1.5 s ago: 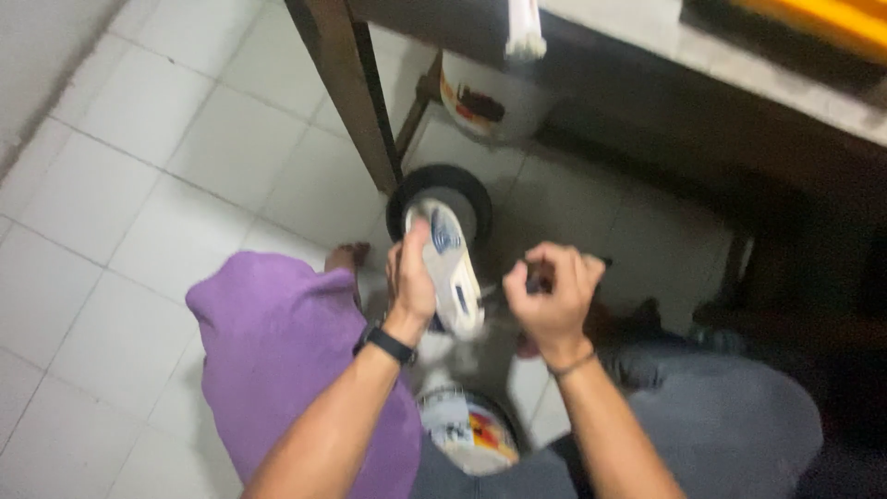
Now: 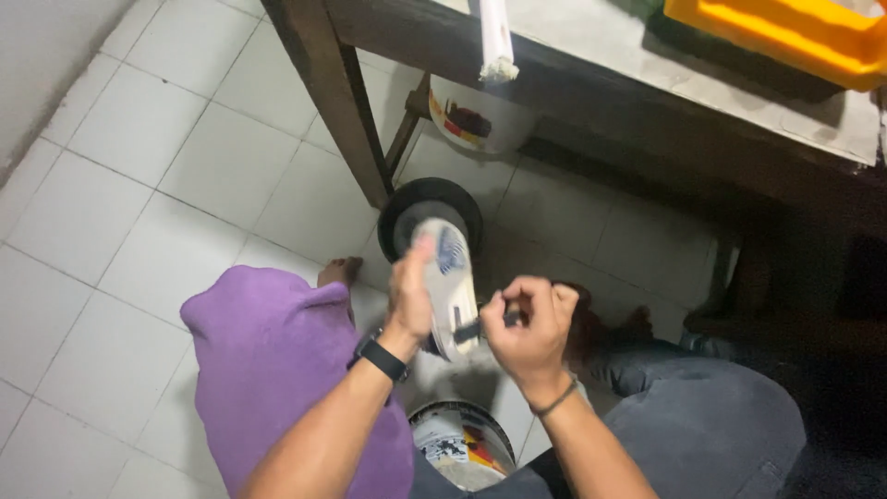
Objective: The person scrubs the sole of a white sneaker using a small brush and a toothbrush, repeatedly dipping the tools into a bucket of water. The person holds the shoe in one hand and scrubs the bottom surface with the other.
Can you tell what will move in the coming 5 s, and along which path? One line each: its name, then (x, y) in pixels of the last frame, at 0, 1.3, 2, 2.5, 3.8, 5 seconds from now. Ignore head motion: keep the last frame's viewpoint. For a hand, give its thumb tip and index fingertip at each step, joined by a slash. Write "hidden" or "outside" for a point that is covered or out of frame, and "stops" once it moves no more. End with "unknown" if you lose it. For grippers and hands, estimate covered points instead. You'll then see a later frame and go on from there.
small white sneaker with blue tread: (448, 288) (457, 301) (445, 278) (442, 277) (404, 271) (437, 280)
small black toothbrush: (510, 319) (506, 310) (508, 297) (519, 291) (524, 297) (533, 294)
left hand: (431, 237)/(455, 263) (453, 245)/(465, 268) (434, 239)/(451, 261) (427, 239)/(445, 260) (361, 253)/(375, 224) (401, 226)/(434, 229)
right hand: (500, 289)/(507, 292) (514, 274)/(520, 271) (495, 281)/(503, 278) (500, 278)/(506, 275) (505, 279)/(514, 277) (508, 279)/(521, 273)

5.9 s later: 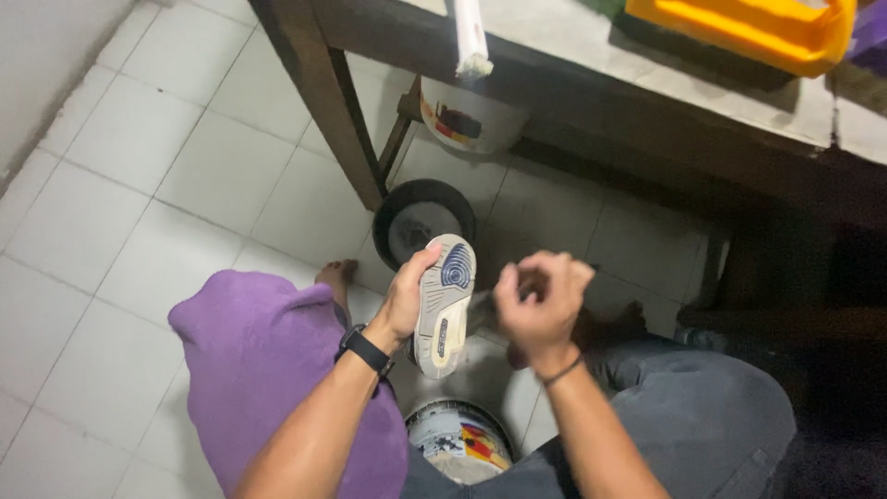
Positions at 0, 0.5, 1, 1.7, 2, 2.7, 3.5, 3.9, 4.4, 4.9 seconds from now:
small white sneaker with blue tread: (443, 305) (444, 320) (455, 344) (461, 316) (464, 319) (459, 331) (456, 337) (457, 340) (451, 324) (449, 320)
small black toothbrush: (528, 286) (546, 266) (518, 293) (542, 270) (516, 289) (545, 262) (545, 272) (508, 298) (494, 303) (493, 304)
left hand: (444, 246)/(466, 272) (448, 261)/(474, 281) (458, 279)/(485, 298) (433, 276)/(471, 292) (434, 272)/(474, 289) (430, 291)/(454, 317) (441, 294)/(462, 316) (445, 281)/(483, 294) (423, 275)/(464, 286) (421, 272)/(467, 281)
right hand: (502, 274)/(512, 273) (529, 257)/(535, 258) (501, 270)/(508, 267) (515, 250)/(532, 247) (505, 254)/(521, 250) (518, 245)/(537, 239) (517, 258)/(530, 244) (491, 272)/(496, 265) stops

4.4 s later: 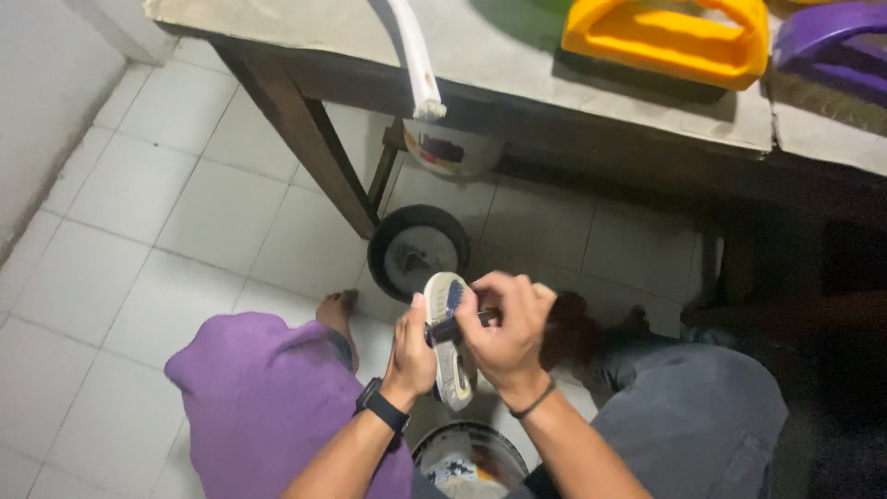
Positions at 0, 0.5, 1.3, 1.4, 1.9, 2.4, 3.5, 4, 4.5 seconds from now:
small white sneaker with blue tread: (448, 341) (445, 338) (445, 336) (441, 332) (441, 324) (436, 324) (444, 345) (442, 333) (438, 327)
small black toothbrush: (486, 317) (486, 318) (480, 320) (507, 292) (497, 299) (476, 318) (474, 333) (482, 321) (495, 307)
left hand: (416, 295)/(458, 303) (414, 292)/(460, 298) (412, 290)/(452, 286) (413, 290)/(450, 282) (402, 288)/(446, 277) (405, 284)/(445, 276) (422, 282)/(456, 290) (413, 276)/(451, 276) (403, 275)/(442, 267)
right hand: (481, 279)/(487, 274) (478, 281)/(485, 275) (472, 286)/(479, 278) (487, 276)/(491, 268) (482, 285)/(485, 278) (465, 292)/(471, 284) (451, 311)/(458, 306) (473, 285)/(480, 281) (481, 285)/(486, 278)

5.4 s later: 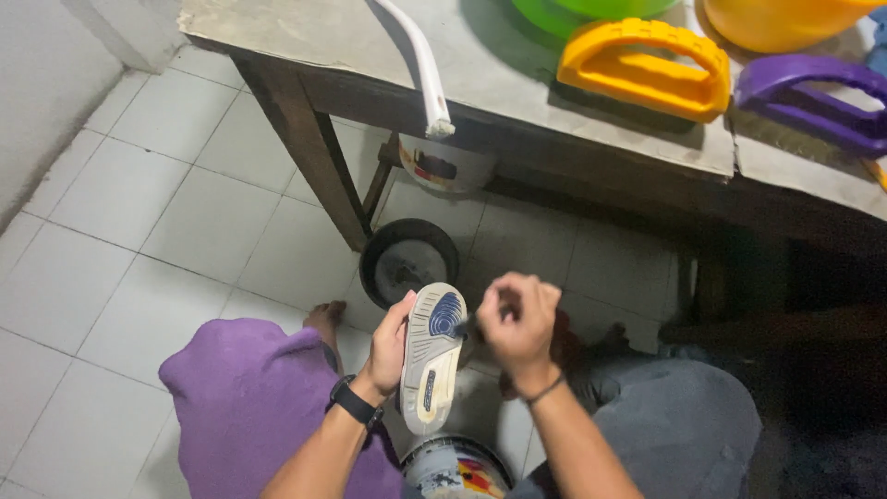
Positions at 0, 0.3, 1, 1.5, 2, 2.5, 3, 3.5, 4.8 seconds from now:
small white sneaker with blue tread: (432, 358) (403, 326) (448, 298) (450, 305) (455, 336) (437, 367) (438, 366) (437, 380) (430, 347)
small black toothbrush: (506, 310) (617, 279) outside outside (513, 303) (503, 303) (500, 300) (482, 326) (475, 323)
left hand: (408, 299)/(443, 301) (368, 268)/(406, 258) (405, 264)/(469, 279) (405, 257)/(477, 274) (430, 276)/(473, 283) (443, 307)/(469, 321) (443, 308)/(462, 315) (440, 313)/(456, 317) (428, 290)/(444, 301)
right hand: (487, 292)/(496, 285) (613, 285)/(614, 274) outside outside (530, 282)/(538, 280) (475, 303)/(491, 314) (474, 294)/(491, 306) (469, 297)/(486, 314) (457, 318)/(474, 333)

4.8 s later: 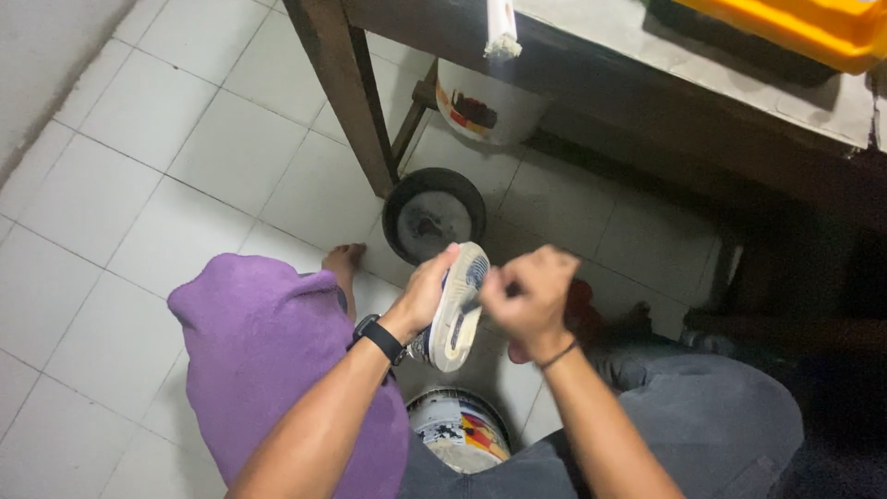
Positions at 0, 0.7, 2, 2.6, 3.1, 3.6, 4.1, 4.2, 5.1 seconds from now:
small white sneaker with blue tread: (456, 308) (449, 294) (460, 329) (467, 327) (471, 331) (468, 326) (463, 320) (458, 320) (444, 281)
small black toothbrush: (507, 290) (512, 294) (535, 297) (527, 289) (536, 282) (548, 271) (542, 269) (510, 299) (509, 294)
left hand: (462, 249)/(476, 263) (439, 236)/(461, 247) (471, 272)/(488, 268) (494, 267)/(504, 265) (488, 268)/(492, 265) (488, 264)/(490, 261) (475, 264)/(485, 263) (469, 266)/(477, 265) (426, 228)/(449, 229)
right hand: (489, 282)/(505, 300) (491, 286)/(506, 304) (517, 268)/(535, 291) (529, 252)/(533, 279) (515, 260)/(529, 281) (527, 256)/(533, 278) (526, 257)/(528, 278) (505, 269)/(514, 293) (490, 282)/(497, 307)

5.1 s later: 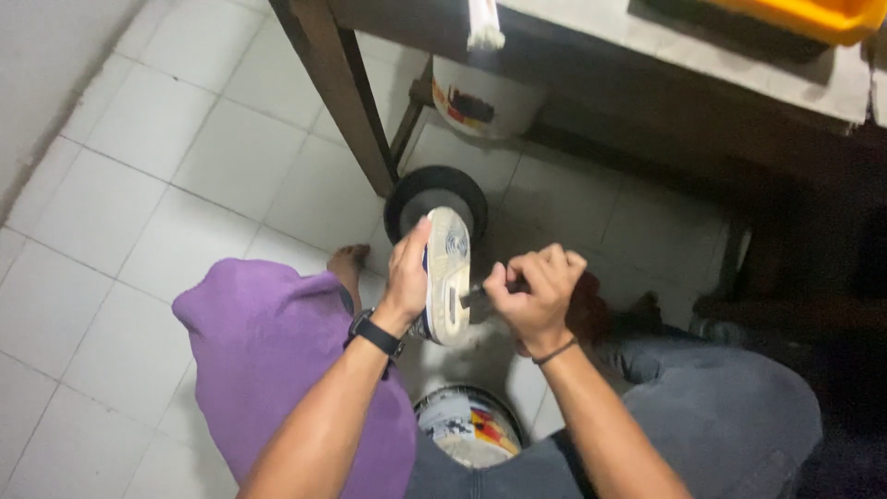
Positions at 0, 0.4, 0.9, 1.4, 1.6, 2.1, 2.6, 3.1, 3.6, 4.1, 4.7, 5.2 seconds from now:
small white sneaker with blue tread: (446, 276) (434, 267) (426, 260) (438, 270) (441, 270) (441, 268) (446, 276) (466, 305) (468, 305) (478, 318) stops
small black toothbrush: (511, 286) (514, 294) (514, 290) (504, 305) (512, 294) (497, 313) (497, 315) (518, 293) (545, 268) (557, 261) (541, 272) (551, 255)
left hand: (426, 223)/(450, 224) (392, 228)/(421, 222) (378, 228)/(411, 215) (400, 234)/(428, 221) (402, 231)/(433, 234) (403, 225)/(431, 242) (406, 235)/(438, 247) (452, 244)/(483, 253) (458, 247)/(487, 247) (475, 260)/(502, 259) (482, 262)/(501, 253) (482, 262)/(503, 259)
right hand: (492, 275)/(500, 299) (493, 284)/(505, 305) (497, 274)/(512, 296) (490, 277)/(507, 298) (492, 278)/(509, 298) (490, 282)/(502, 306) (484, 290)/(498, 310) (502, 271)/(514, 294) (525, 254)/(530, 274) (540, 246)/(539, 268) (522, 251)/(532, 271) (532, 241)/(532, 262)

